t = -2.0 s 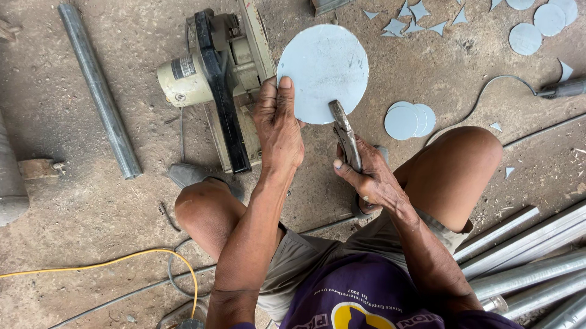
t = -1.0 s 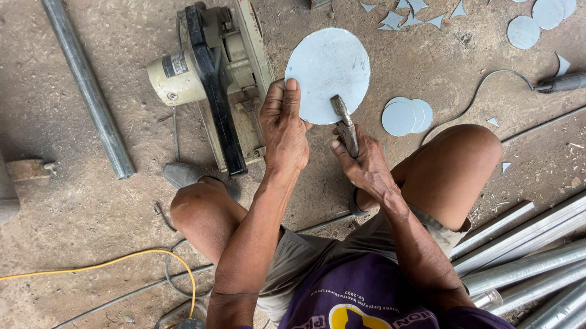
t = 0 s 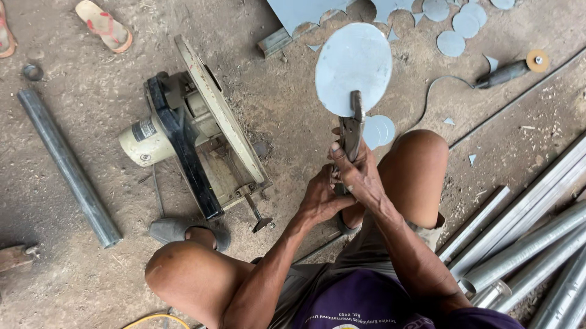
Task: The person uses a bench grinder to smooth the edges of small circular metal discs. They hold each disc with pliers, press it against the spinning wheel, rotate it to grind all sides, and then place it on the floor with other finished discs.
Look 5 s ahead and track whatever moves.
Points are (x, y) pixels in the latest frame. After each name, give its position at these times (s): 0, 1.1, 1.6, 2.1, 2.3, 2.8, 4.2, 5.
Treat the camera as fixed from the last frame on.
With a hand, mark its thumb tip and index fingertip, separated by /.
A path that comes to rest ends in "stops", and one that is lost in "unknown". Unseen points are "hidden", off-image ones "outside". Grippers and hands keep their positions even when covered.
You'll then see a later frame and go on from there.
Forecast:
large round metal disc: (353, 69) (349, 87) (326, 108) (347, 112) (324, 119) (327, 132) (297, 146) (254, 142)
steel locking pliers: (351, 137) (355, 145) (342, 158) (349, 159) (332, 169) (330, 172) (300, 184) (255, 179)
left hand: (359, 202)/(341, 164) (370, 232)/(353, 211) unknown
right hand: (331, 145)/(335, 132) (336, 156)/(342, 162) (332, 167)/(333, 162) (329, 169)/(332, 168) (318, 181)/(320, 179) (314, 179)/(321, 181) (288, 191)/(297, 192) (253, 190)/(261, 185)

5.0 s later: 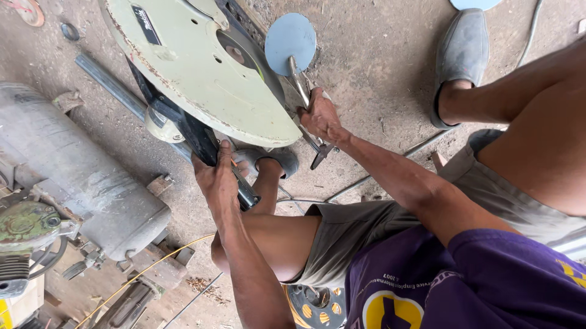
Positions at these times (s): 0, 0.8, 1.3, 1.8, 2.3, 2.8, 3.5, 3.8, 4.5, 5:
large round metal disc: (290, 44) (282, 49) (291, 63) (296, 46) (288, 59) (285, 56) (289, 58) (289, 62) (288, 67) (293, 73)
steel locking pliers: (304, 95) (301, 96) (326, 93) (311, 96) (292, 106) (292, 102) (307, 103) (318, 98) (333, 82) (338, 80)
right hand: (304, 110)/(313, 101) (309, 117)/(312, 104) (334, 116)/(334, 106) (316, 106)/(315, 103) (279, 124)/(299, 114) (304, 98)/(294, 111) (318, 127)/(313, 112) (330, 122)/(325, 107) (345, 101)/(346, 93) (356, 97)/(351, 87)

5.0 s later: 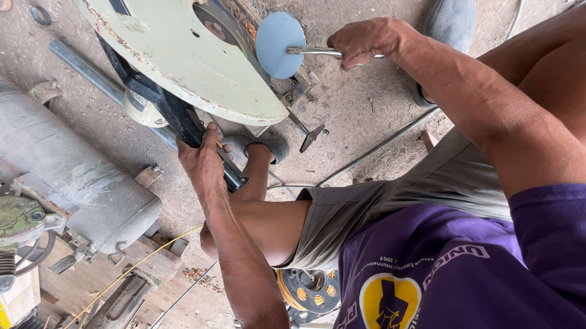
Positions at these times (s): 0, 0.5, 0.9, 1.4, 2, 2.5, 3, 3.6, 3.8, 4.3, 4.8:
large round metal disc: (280, 45) (271, 21) (261, 21) (270, 34) (276, 45) (271, 29) (273, 31) (275, 33) (276, 35) stops
steel locking pliers: (328, 52) (306, 52) (297, 45) (317, 34) (316, 22) (312, 11) (300, 47) (287, 83) (284, 83) (294, 87) (305, 80)
right hand: (346, 69)/(341, 60) (314, 62)/(314, 55) (313, 57)/(306, 48) (335, 37)/(318, 32) (325, 20)/(322, 23) (326, 16)/(322, 15) unknown

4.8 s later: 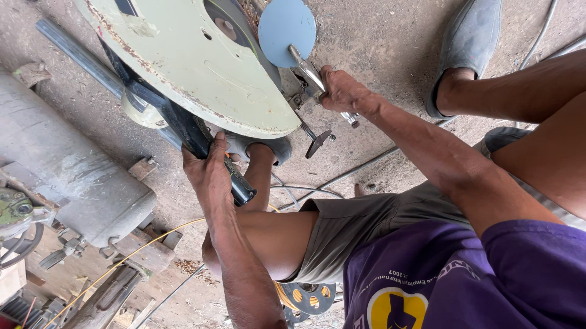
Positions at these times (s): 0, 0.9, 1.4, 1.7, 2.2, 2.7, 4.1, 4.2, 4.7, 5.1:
large round metal disc: (287, 32) (286, 36) (298, 33) (287, 9) (291, 7) (279, 24) (283, 30) (284, 31) (293, 20) (275, 20)
steel locking pliers: (314, 79) (334, 51) (349, 27) (337, 20) (314, 59) (300, 73) (326, 56) (327, 56) (333, 40) (306, 53)
right hand: (327, 99)/(326, 85) (353, 66)/(345, 55) (367, 32)/(360, 25) (352, 36)/(343, 16) (315, 80)/(314, 64) (299, 91)/(305, 82) (333, 77)/(333, 67) (332, 77)/(333, 68) (340, 58)/(338, 53) (315, 67)/(309, 44)

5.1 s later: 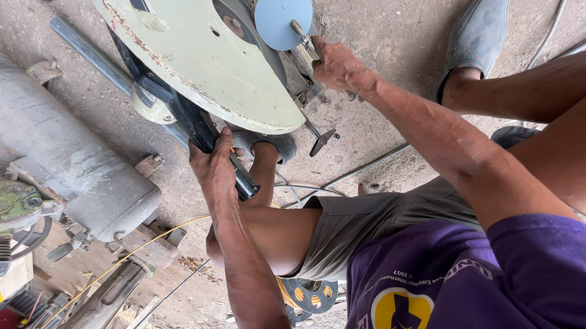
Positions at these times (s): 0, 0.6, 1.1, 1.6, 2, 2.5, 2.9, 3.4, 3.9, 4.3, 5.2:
large round metal disc: (283, 19) (294, 29) (294, 34) (287, 33) (294, 37) (287, 31) (282, 21) (285, 22) (290, 9) (291, 5) (286, 24)
steel locking pliers: (313, 52) (334, 47) (341, 29) (335, 25) (329, 23) (314, 20) (329, 15) (322, 8) (325, 3) (330, 28) (333, 13)
right hand: (321, 66)/(316, 43) (347, 57)/(336, 48) (356, 38)/(338, 21) (348, 37)/(324, 17) (328, 28)/(316, 16) (335, 32)/(311, 12) (349, 21)/(316, 1) (334, 13)/outside (344, 2)/outside (335, 48)/(344, 26) (340, 9)/(345, 5)

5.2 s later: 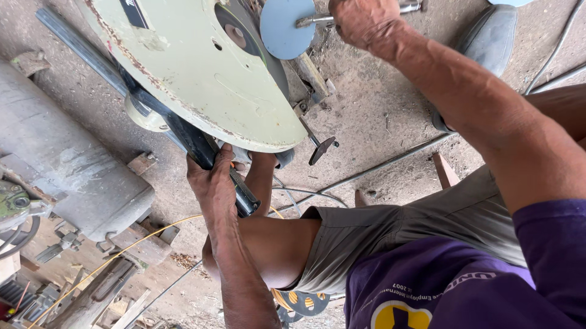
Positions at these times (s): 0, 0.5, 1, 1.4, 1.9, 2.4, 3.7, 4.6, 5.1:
large round metal disc: (287, 27) (288, 22) (288, 17) (288, 13) (277, 20) (292, 33) (282, 10) (297, 26) (293, 30)
steel locking pliers: (337, 17) (332, 31) (327, 45) (323, 56) (326, 33) (344, 32) (323, 43) (309, 85) (320, 79)

